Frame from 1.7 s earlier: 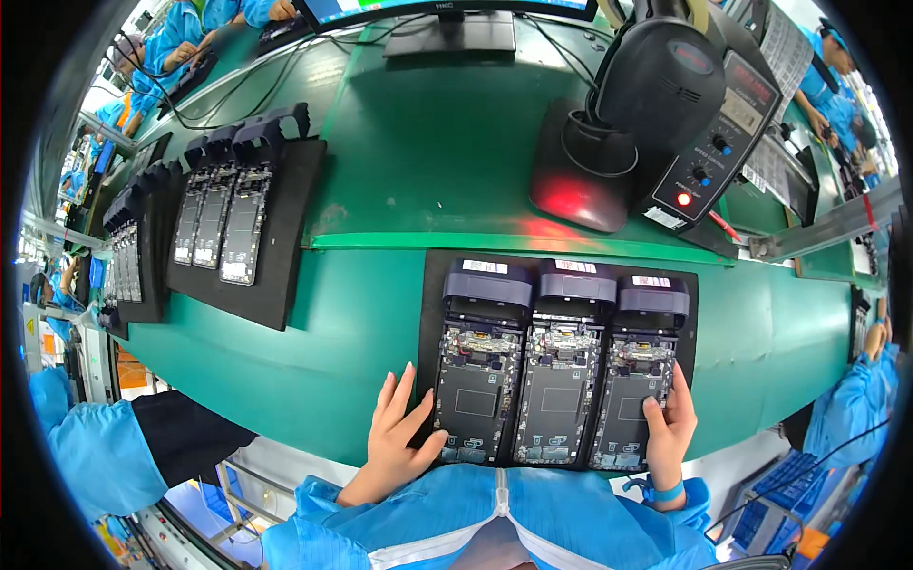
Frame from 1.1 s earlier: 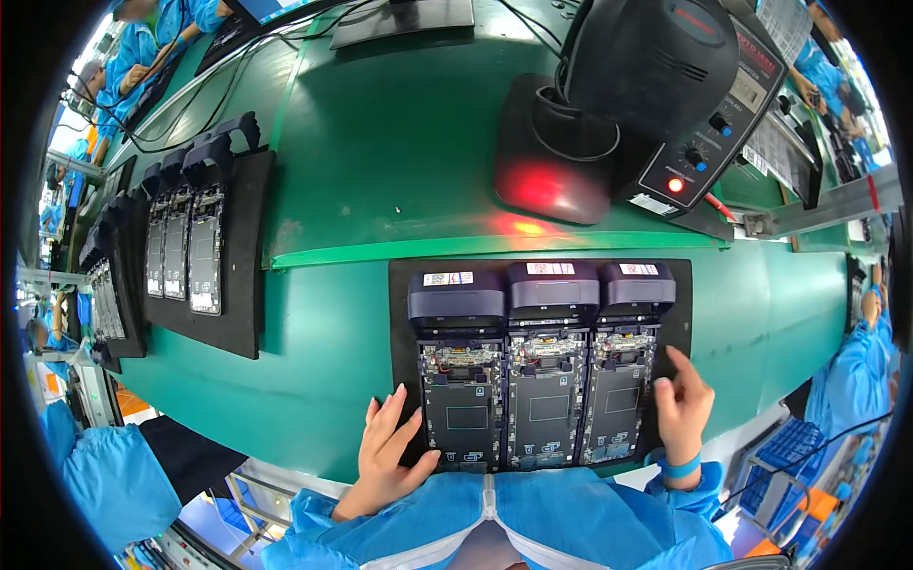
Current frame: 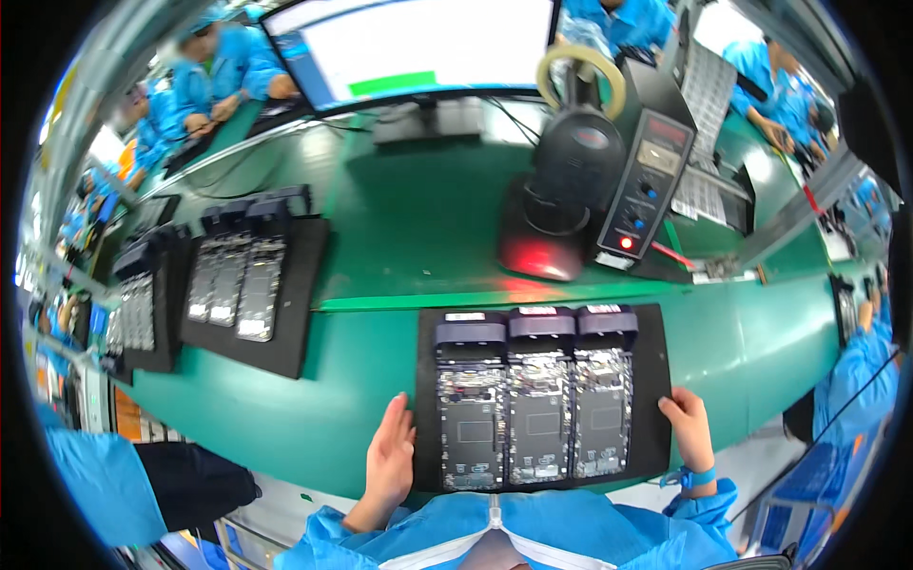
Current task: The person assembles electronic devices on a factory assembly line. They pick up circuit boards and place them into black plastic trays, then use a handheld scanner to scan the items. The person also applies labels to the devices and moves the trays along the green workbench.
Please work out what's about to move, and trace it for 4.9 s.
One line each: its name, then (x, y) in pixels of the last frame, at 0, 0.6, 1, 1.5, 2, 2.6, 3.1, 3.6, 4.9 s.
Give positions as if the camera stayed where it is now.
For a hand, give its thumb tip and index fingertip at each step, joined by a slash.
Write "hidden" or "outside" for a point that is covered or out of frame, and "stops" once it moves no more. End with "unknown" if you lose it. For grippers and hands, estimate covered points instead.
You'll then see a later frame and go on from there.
black tray with three devices: (542, 399) (589, 440) (734, 391) (766, 241) (794, 272) (794, 272) (794, 272) (794, 272) hidden
black foam tray: (254, 295) (254, 295) (254, 295) (254, 295) (254, 295) (251, 293) (331, 376) (519, 402) (520, 395)
open dark purple electronic device: (204, 271) (204, 271) (204, 271) (204, 271) (204, 271) (204, 271) (260, 357) (455, 392) (459, 381)
open dark purple electronic device: (230, 271) (230, 271) (230, 271) (230, 271) (230, 271) (230, 271) (303, 355) (521, 384) (523, 373)
open dark purple electronic device: (261, 276) (261, 276) (261, 276) (261, 276) (261, 276) (261, 276) (355, 360) (585, 392) (585, 389)
left hand: (421, 449)/(406, 405) (485, 417)/(506, 345) (681, 294)/(690, 294) (646, 389)/(677, 365) (685, 368)/(691, 355) (329, 485)/(322, 473) (259, 448)/(238, 432) (430, 432)/(416, 379) (509, 312)/(497, 269)
right hand: (664, 402)/(662, 393) (666, 462)/(678, 441) (746, 437)/(751, 427) (769, 263)/(758, 270) (741, 279)/(750, 266) (308, 340)/(314, 340) (435, 430)/(447, 418) (655, 428)/(662, 409) (541, 315)/(549, 270)

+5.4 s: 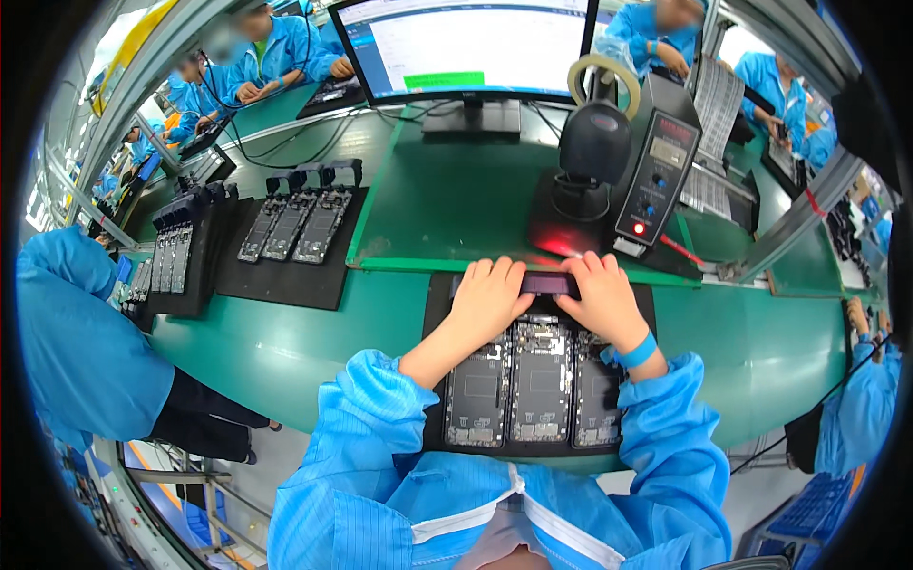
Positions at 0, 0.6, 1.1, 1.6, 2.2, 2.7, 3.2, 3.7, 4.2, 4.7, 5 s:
open dark purple electronic device: (481, 363) (479, 363) (479, 363) (473, 356) (493, 230) (453, 236) (466, 341) (462, 354) (448, 346) (437, 340) (411, 323)
small white barcode label: hidden hidden hidden (696, 210) (629, 232) (629, 253) (501, 360) (484, 365) (474, 358) (461, 343) (385, 265)
left hand: (525, 299)/(519, 270) (437, 409)/(433, 368) (447, 404)/(430, 347) (465, 384)/(473, 353) (502, 231)/(516, 223) (480, 262)/(477, 237) (479, 370)/(476, 331) (489, 374)/(467, 327) (478, 368)/(462, 325) (473, 363)/(470, 335) (439, 349)/(392, 305)
right hand: (566, 298)/(570, 271) (645, 375)/(663, 351) (699, 286)/(704, 274) (699, 203)/(692, 214) (639, 205)/(634, 228) (611, 266)/(627, 248) (471, 388)/(499, 347) (462, 390)/(500, 321) (454, 396)/(453, 313) (470, 352)/(481, 292) (538, 311)/(544, 280)

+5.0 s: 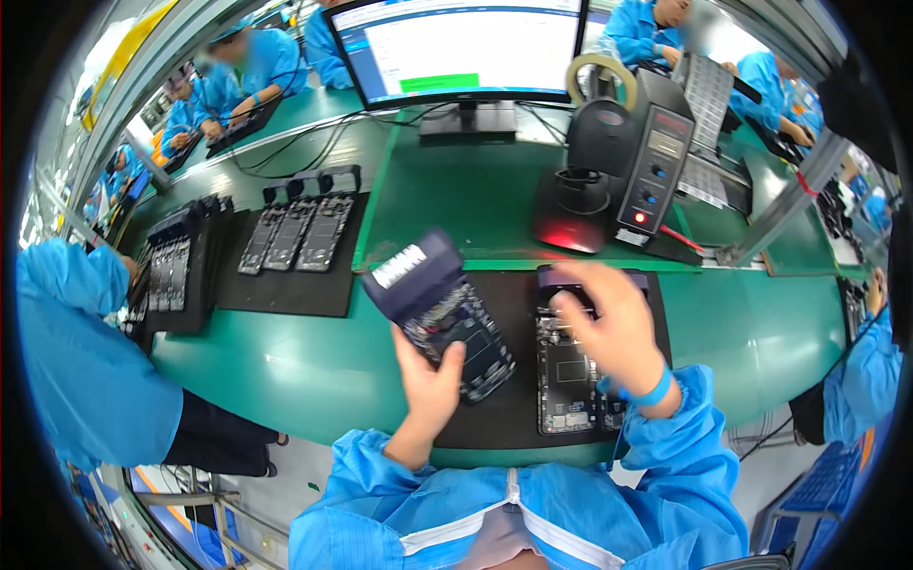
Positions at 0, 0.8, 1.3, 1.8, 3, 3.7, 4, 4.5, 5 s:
open dark purple electronic device: (439, 321) (482, 353) stops
open dark purple electronic device: (568, 356) (568, 356) (525, 345) (508, 189) (575, 333) (565, 344) (585, 343) stops
open dark purple electronic device: (623, 359) (623, 359) (623, 359) (623, 359) (623, 359) (627, 349) (636, 339) (524, 345) (497, 341)
small white barcode label: (399, 265) (469, 269) stops
small white barcode label: hidden (708, 203) (587, 206) (681, 236) (607, 347) (548, 256) stops
left hand: (461, 346)/(411, 306) (545, 378)/(518, 316) (549, 386)/(553, 346) (522, 192)/(527, 188) (562, 362)/(566, 328) (552, 363)/(544, 324) (542, 387)/(505, 305) (533, 370)/(536, 340) (512, 368)/(513, 335)
right hand: (562, 300)/(567, 270) (720, 202)/(708, 209) (615, 215)/(603, 220) (698, 206)/(689, 230) (594, 361)/(627, 326) (599, 383)/(627, 323) (616, 376)/(648, 312) (710, 210)/(709, 214) (690, 194)/(680, 210)

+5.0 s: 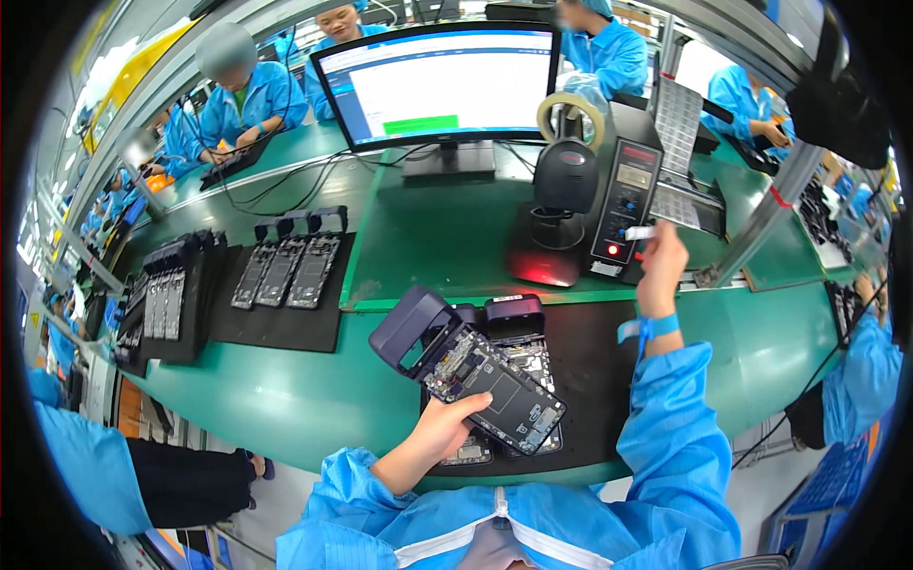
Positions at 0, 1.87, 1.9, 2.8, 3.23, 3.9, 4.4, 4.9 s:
open dark purple electronic device: (471, 373) (542, 345) (539, 346) (597, 377) stops
small white barcode label: (641, 232) (560, 357) (556, 356) (589, 301) (584, 305) stops
left hand: (486, 398)/(487, 367) (560, 378)/(553, 323) (559, 377)/(552, 324) (465, 431)/(427, 384) (479, 443)/(443, 386) stops
right hand: (656, 221)/(647, 237) (540, 381)/(552, 352) (535, 381)/(539, 358) (622, 396)/(635, 368) (624, 389)/(630, 377) (632, 378)/(637, 381) stops

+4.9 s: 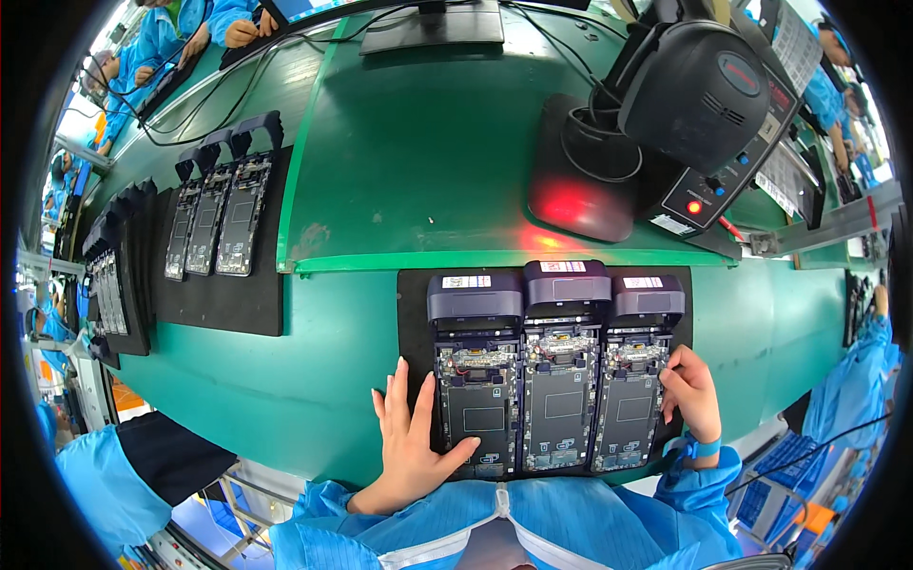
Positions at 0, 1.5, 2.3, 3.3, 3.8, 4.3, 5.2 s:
small white barcode label: (562, 266) (562, 266) (566, 289) stops
left hand: (472, 442)/(429, 378) (487, 392)/(484, 316) (540, 337)/(540, 278) (417, 424)/(428, 386) (417, 422)/(431, 394) (416, 422)/(433, 394) (404, 447)/(404, 414)

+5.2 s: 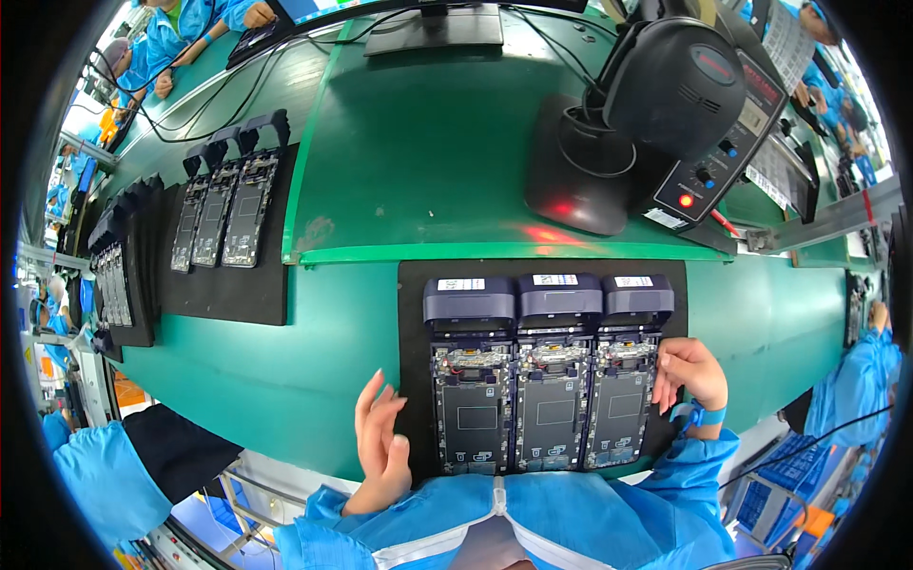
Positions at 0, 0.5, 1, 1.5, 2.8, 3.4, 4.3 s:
black foam tray: (542, 370) (542, 370) (542, 369) (631, 362) (784, 408) (815, 305) (870, 287)
open dark purple electronic device: (472, 379) (472, 379) (472, 379) (592, 392) (801, 375) (823, 263) hidden
open dark purple electronic device: (553, 375) (553, 375) (553, 375) (655, 382) (787, 409) (817, 290) hidden
open dark purple electronic device: (626, 373) (626, 373) (626, 373) (708, 387) (780, 452) (815, 328) hidden
small white barcode label: (461, 284) (461, 284) (461, 284) (609, 286) hidden hidden hidden
small white barcode label: (555, 279) (555, 279) (555, 279) (676, 288) hidden hidden hidden
small white barcode label: (633, 281) (633, 281) (633, 281) (730, 301) hidden hidden hidden
left hand: (399, 434)/(401, 402) (388, 436)/(391, 390) (405, 428)/(395, 384) (523, 432)/(516, 360) (760, 334)/(776, 314) (762, 293)/(765, 266) (664, 390)/(686, 363)
right hand: (662, 357)/(664, 374) (650, 372)/(655, 376) (643, 374)/(656, 381) (727, 384)/(737, 388) (752, 473)/(766, 460) (801, 359)/(810, 356) (718, 315)/(713, 340)

